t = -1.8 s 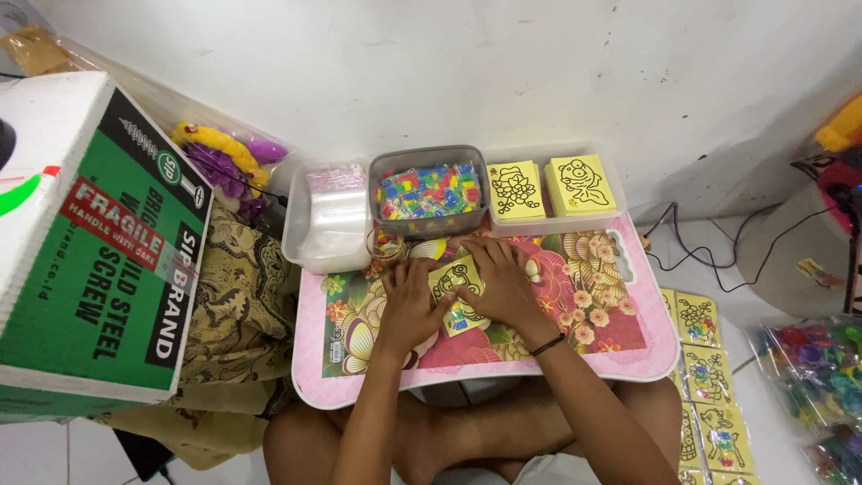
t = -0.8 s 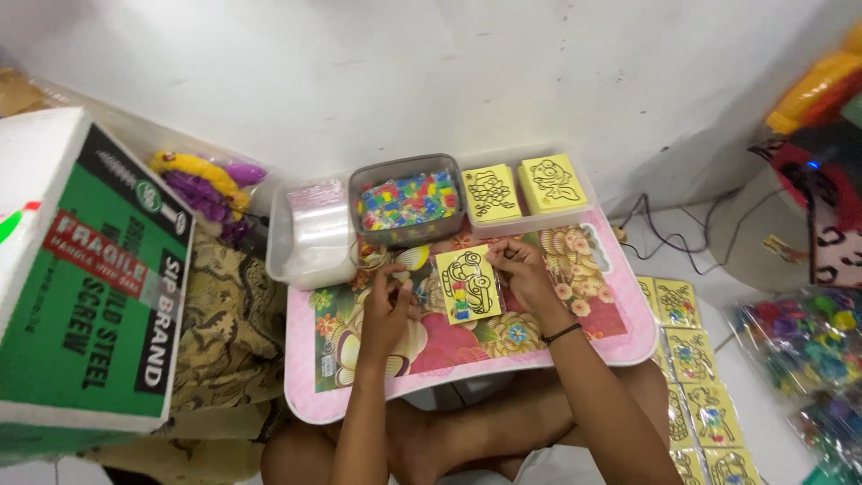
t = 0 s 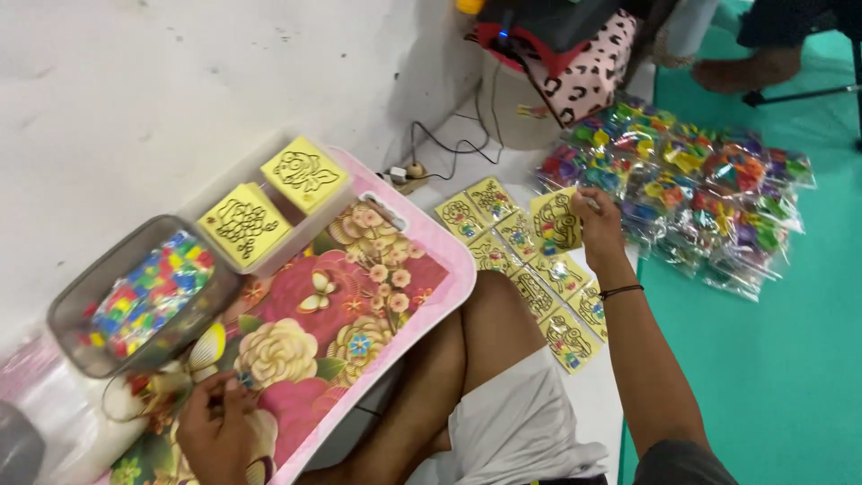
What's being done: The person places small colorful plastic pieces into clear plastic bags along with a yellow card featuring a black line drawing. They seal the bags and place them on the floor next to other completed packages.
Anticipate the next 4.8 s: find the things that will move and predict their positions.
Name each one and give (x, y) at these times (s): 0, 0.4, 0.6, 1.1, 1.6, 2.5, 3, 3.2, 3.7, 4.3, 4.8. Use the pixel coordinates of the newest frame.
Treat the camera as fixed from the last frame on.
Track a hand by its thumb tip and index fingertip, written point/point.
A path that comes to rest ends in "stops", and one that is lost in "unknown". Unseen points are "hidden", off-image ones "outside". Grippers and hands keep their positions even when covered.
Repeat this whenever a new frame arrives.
bagged yellow card with car drawing: (556, 220) (570, 272) (568, 282) (565, 283) (570, 290) (570, 292) (571, 293) (572, 293) (571, 293) (574, 292) (580, 304)
left hand: (233, 384)/(233, 379) (225, 388)/(221, 380) (214, 381)/(217, 380) (212, 375)/(211, 372) (212, 368)/(212, 363) (221, 352)/(221, 349) (223, 348)/(223, 346) (226, 351)/(224, 344) stops
right hand: (576, 197)/(575, 193) (585, 251)/(585, 248) (584, 261)/(583, 256) (574, 263)/(577, 255) (557, 293)/(571, 264) (557, 298)/(562, 281) (556, 298)/(559, 276) (557, 293)/(563, 274) (556, 303)/(562, 281) (568, 294)/(565, 286) (530, 321)/(529, 307)

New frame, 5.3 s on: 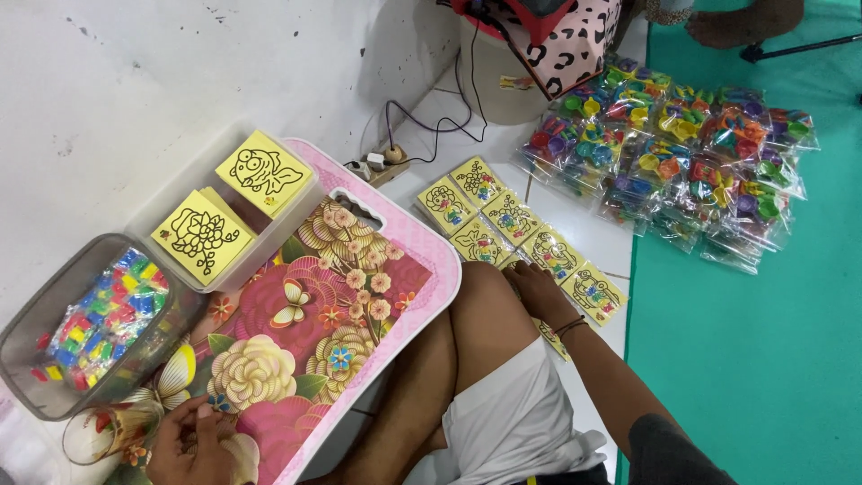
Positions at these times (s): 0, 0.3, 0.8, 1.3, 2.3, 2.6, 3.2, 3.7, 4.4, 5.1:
clear plastic bag: hidden hidden hidden hidden hidden (24, 439) outside (175, 390) (209, 376) (210, 354)
left hand: (206, 414)/(204, 408) (208, 414)/(208, 403) (219, 403)/(223, 390) (170, 428)/(175, 405) (23, 450)/(5, 440) (50, 467)/(52, 469) outside (116, 443)/(125, 438) (164, 425)/(172, 432) (196, 390)/(191, 375)
right hand: (511, 289)/(505, 275) (519, 272)/(524, 271) (400, 266)/(401, 267) (212, 366)/(239, 355) (231, 328)/(260, 323) (224, 340)/(252, 331) (210, 350)/(243, 343) (217, 300)/(222, 335) (216, 319)/(211, 312) (220, 298)/(224, 290)

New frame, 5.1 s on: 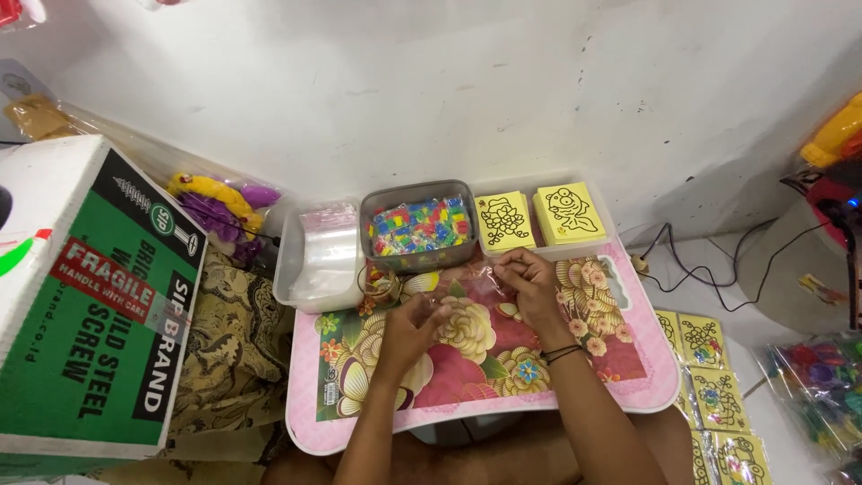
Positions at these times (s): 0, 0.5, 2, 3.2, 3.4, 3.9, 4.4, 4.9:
left hand: (450, 311)/(445, 299) (434, 301)/(437, 312) (417, 295)/(430, 333) (434, 309)/(434, 316) (435, 309)/(434, 313) (432, 303)/(433, 310) (430, 305)/(433, 312) (424, 302)/(430, 315)
right hand: (498, 267)/(501, 263) (490, 272)/(492, 268) (496, 262)/(479, 269) (497, 271)/(484, 268) (493, 271)/(479, 274) (499, 266)/(479, 259) (531, 260)/(513, 256) (548, 231)/(548, 225)

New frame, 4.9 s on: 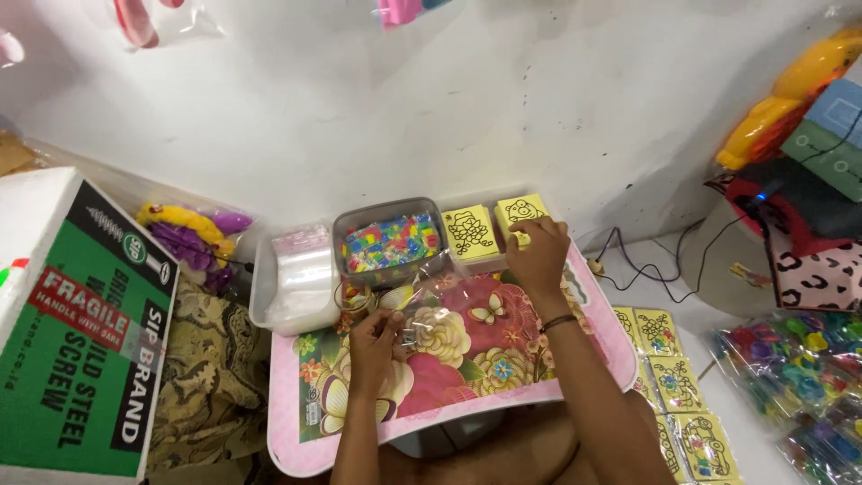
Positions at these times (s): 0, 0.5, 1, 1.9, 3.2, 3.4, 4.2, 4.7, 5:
yellow card with flower drawing: (470, 232) (472, 227) (485, 194) (487, 277) (477, 288) (477, 292) (452, 299) (437, 307) (428, 309)
left hand: (400, 313)/(406, 326) (402, 312)/(408, 319) (403, 312)/(407, 323) (406, 314)/(409, 323) (407, 315)/(411, 322) (407, 316)/(411, 323) (404, 316)/(411, 324) (414, 326)/(413, 329) (408, 321)/(405, 335)
right hand: (512, 239)/(511, 233) (482, 245)/(503, 237) (502, 217)/(507, 212) (510, 266)/(505, 259) (474, 284)/(483, 278) (469, 294)/(479, 284) (469, 293)/(473, 287) (468, 293)/(470, 282) (466, 296)/(460, 288)

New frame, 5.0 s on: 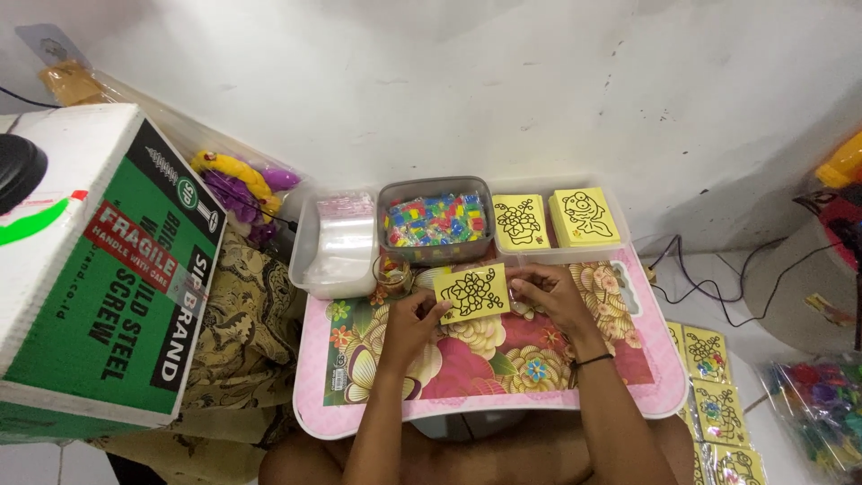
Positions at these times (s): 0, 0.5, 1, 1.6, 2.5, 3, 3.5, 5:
yellow card with flower drawing: (471, 292) (461, 296) (456, 299) (456, 303) (453, 298) (454, 301) (454, 301) (460, 305)
left hand: (448, 301)/(444, 315) (453, 305)/(450, 311) (441, 300)/(446, 304) (442, 304)/(446, 310) (435, 299)/(441, 304) (438, 299)/(443, 308) (436, 300)/(439, 292) (446, 308)/(449, 309)
right hand: (513, 285)/(507, 275) (509, 292)/(501, 280) (504, 294)/(496, 282) (504, 300)/(493, 285) (511, 280)/(501, 263) (512, 278)/(500, 267) (511, 288)/(502, 276) (498, 305)/(495, 275)

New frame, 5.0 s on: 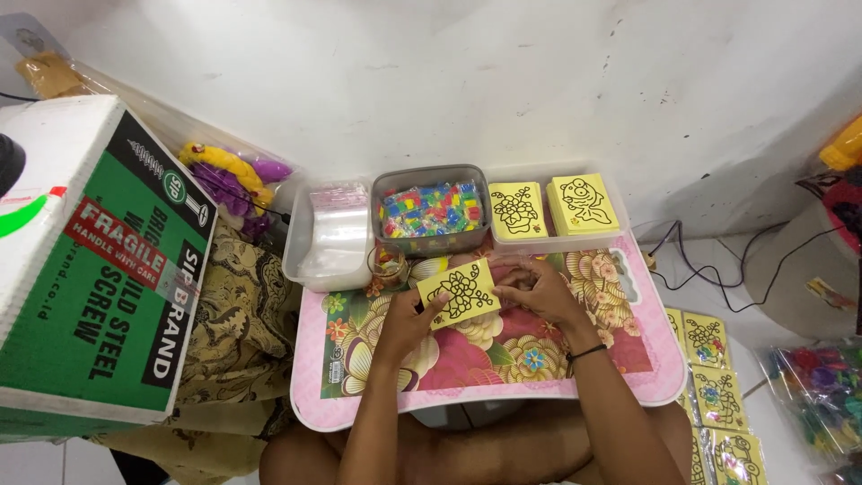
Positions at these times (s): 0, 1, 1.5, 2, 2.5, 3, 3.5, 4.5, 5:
small packet of colorful pieces: hidden hidden hidden hidden hidden hidden (453, 201) (458, 202) (538, 242)
left hand: (444, 296)/(447, 297) (437, 293)/(441, 287) (433, 289)/(441, 285) (428, 284)/(441, 281) (432, 283)/(441, 281) (435, 280)/(445, 288) (432, 280)/(443, 283) (425, 277)/(442, 289) (424, 277)/(437, 289)
right hand: (496, 293)/(493, 263) (498, 286)/(492, 264) (504, 278)/(499, 271) (555, 239)/(544, 255) (480, 200)/(470, 195) (473, 211)/(454, 205) (469, 220)/(458, 211) (465, 205)/(457, 196) (550, 239)/(549, 224)

